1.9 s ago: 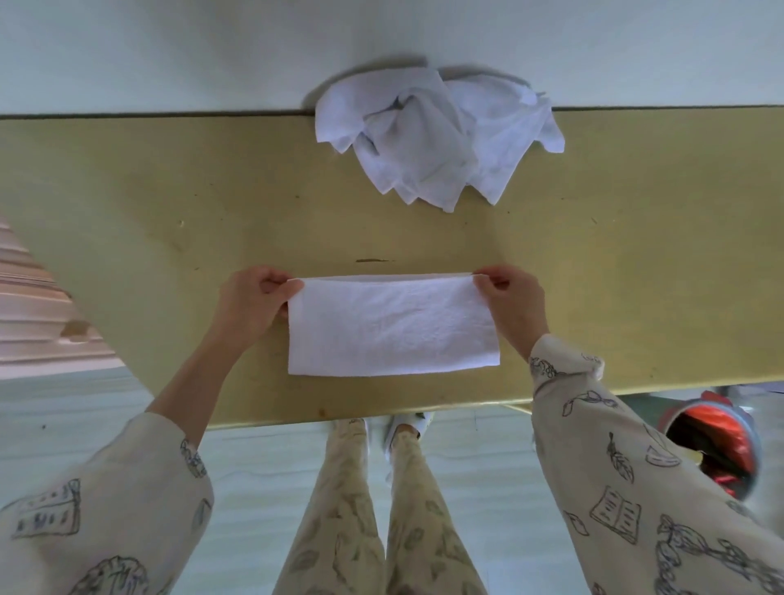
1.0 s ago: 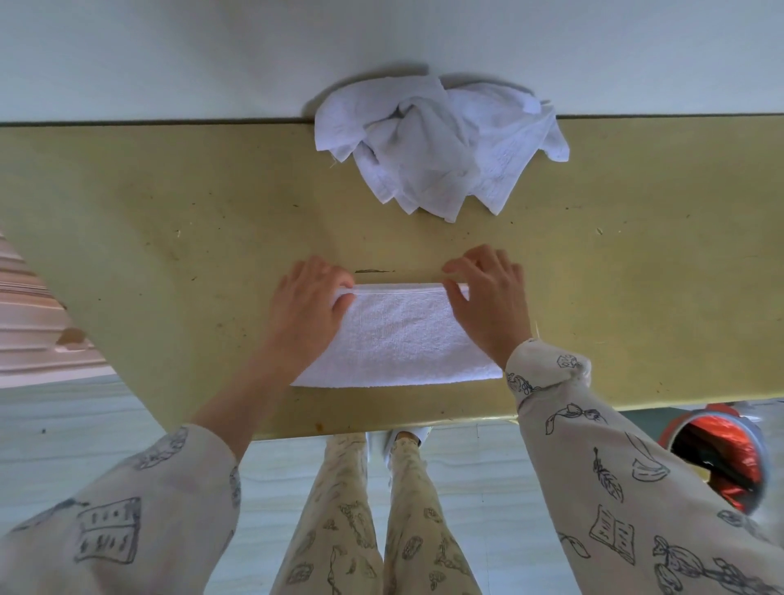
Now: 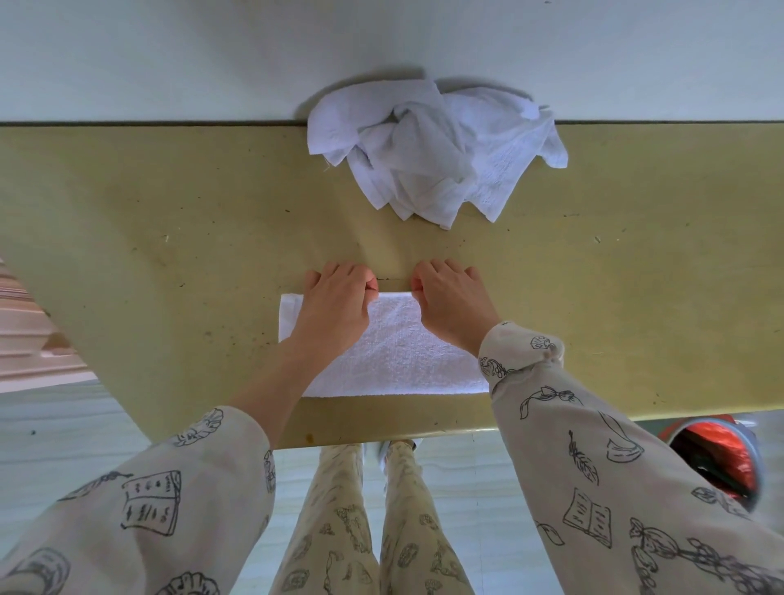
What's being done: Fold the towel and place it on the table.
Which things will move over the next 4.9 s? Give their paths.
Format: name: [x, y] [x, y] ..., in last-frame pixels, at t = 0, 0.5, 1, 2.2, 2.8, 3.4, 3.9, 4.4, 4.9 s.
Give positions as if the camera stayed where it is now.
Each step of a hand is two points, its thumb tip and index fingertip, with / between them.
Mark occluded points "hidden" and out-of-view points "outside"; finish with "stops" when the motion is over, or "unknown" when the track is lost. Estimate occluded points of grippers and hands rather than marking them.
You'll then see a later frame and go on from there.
white towel with red logo: [387, 345] [387, 344] [383, 339] [383, 337] [405, 329] [434, 326] stops
left hand: [358, 285]/[368, 288] [362, 349]/[376, 326] [328, 331]/[324, 295] [298, 302]/[288, 308] [333, 270]/[327, 272] [472, 308]/[475, 289] [412, 340]/[417, 311] [442, 374]/[425, 317] [438, 374]/[452, 334]
right hand: [422, 280]/[418, 282] [405, 337]/[403, 305] [417, 328]/[428, 290] [415, 330]/[428, 288] [481, 309]/[462, 300] [483, 303]/[464, 312] [474, 313]/[474, 321] [478, 313]/[483, 316] [482, 308]/[489, 315]

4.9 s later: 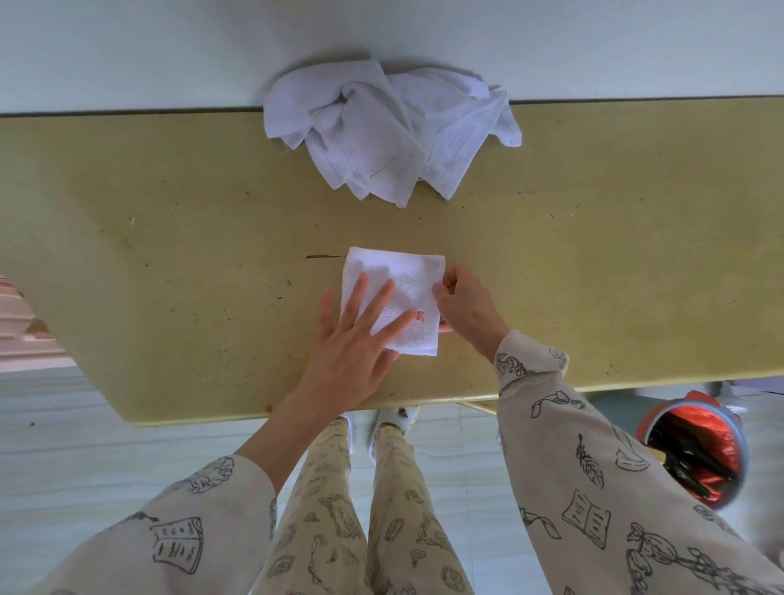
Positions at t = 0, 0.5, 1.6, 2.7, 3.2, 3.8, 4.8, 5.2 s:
left hand: [393, 347]/[407, 309] [397, 347]/[409, 318] [358, 339]/[370, 289] [365, 298]/[360, 279] [381, 272]/[335, 269] [361, 258]/[352, 261] [368, 315]/[362, 277] [371, 322]/[359, 279]
right hand: [438, 284]/[441, 288] [436, 291]/[442, 294] [418, 311]/[423, 271] [415, 304]/[418, 270] [415, 305]/[414, 271] [412, 303]/[413, 269] [394, 304]/[400, 263] [403, 298]/[411, 255]

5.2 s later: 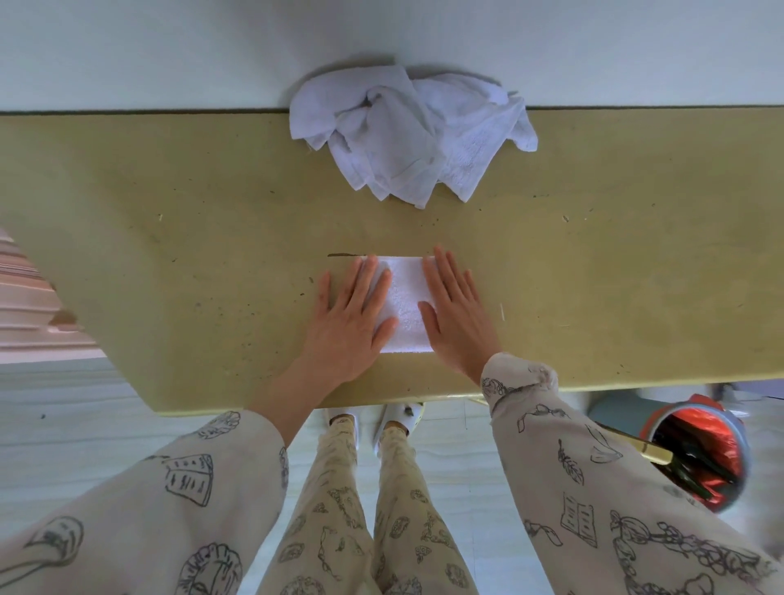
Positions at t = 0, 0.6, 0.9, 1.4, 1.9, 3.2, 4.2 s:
white towel with red logo: [403, 304] [399, 330] [389, 346] outside hidden hidden outside
left hand: [390, 319]/[378, 277] [375, 362]/[379, 337] [365, 389]/[369, 364] outside unknown
right hand: [423, 295]/[429, 254] [423, 310]/[430, 317] [406, 324]/[415, 338] outside unknown

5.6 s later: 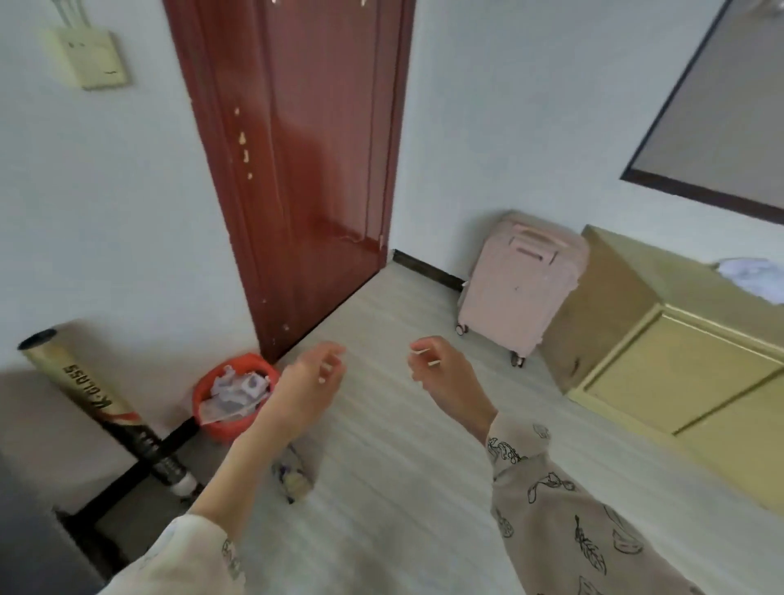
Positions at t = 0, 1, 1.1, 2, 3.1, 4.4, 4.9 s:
white terry towel: [753, 275] [753, 275] [753, 275] [753, 275] outside outside [758, 328]
left hand: [337, 365]/[342, 352] [771, 261]/[771, 262] [781, 259]/[781, 261] [760, 265]/[756, 269] outside [769, 281]/[767, 283] [728, 295]/[725, 297]
right hand: [409, 355]/[407, 349] outside outside outside outside outside outside

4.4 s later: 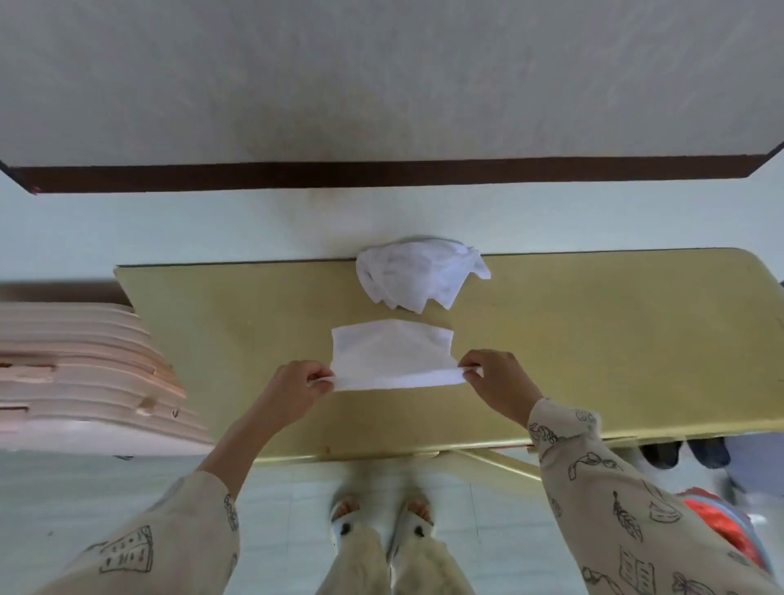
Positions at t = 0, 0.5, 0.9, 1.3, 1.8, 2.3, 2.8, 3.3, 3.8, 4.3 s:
white terry towel: [393, 358] [394, 386] stops
left hand: [331, 379]/[332, 380] [328, 364]/[330, 363] [328, 352]/[328, 355] [327, 351]/[326, 354] [370, 349]/[370, 346] [370, 352]/[367, 350] [364, 339]/[363, 343] [351, 346]/[356, 343] [360, 370]/[352, 349] [351, 361]/[334, 349]
right hand: [470, 367]/[459, 367] [447, 348]/[444, 351] [443, 337]/[440, 338] [444, 330]/[443, 336] [402, 350]/[401, 349] [398, 339]/[401, 343] [401, 335]/[401, 336] [401, 337]/[403, 336] [412, 359]/[414, 339] [409, 359]/[415, 338]

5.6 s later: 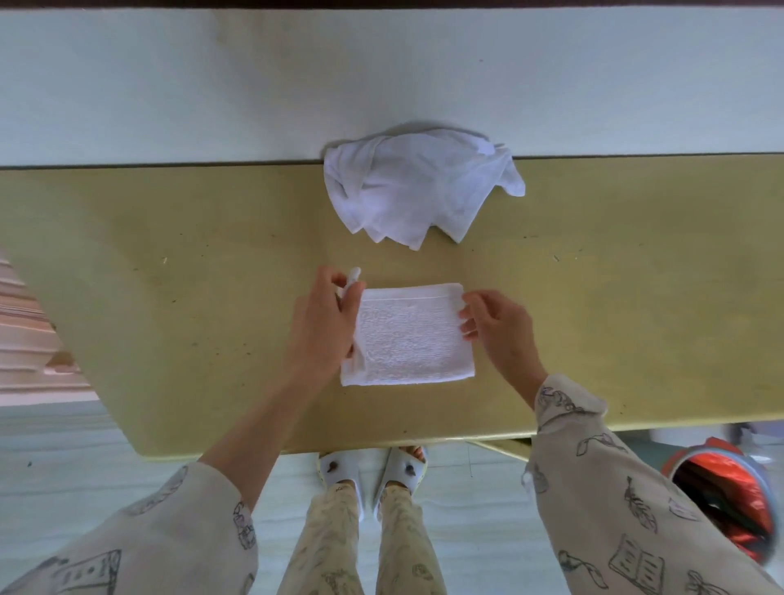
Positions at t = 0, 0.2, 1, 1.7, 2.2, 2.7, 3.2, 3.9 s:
white terry towel: [402, 335] [425, 334] [427, 333] [422, 333] [422, 332] [413, 389] [358, 476] hidden
left hand: [360, 275]/[350, 283] [430, 274]/[419, 285] [396, 331]/[402, 311] [425, 366]/[404, 314] [411, 390]/[411, 348] [353, 448]/[382, 442] [330, 504]/[326, 469] unknown
right hand: [474, 299]/[461, 301] [472, 330]/[452, 316] [466, 315]/[458, 321] [461, 348]/[468, 323] [450, 366]/[447, 339] [432, 466]/[430, 415] [395, 492]/[387, 474] unknown

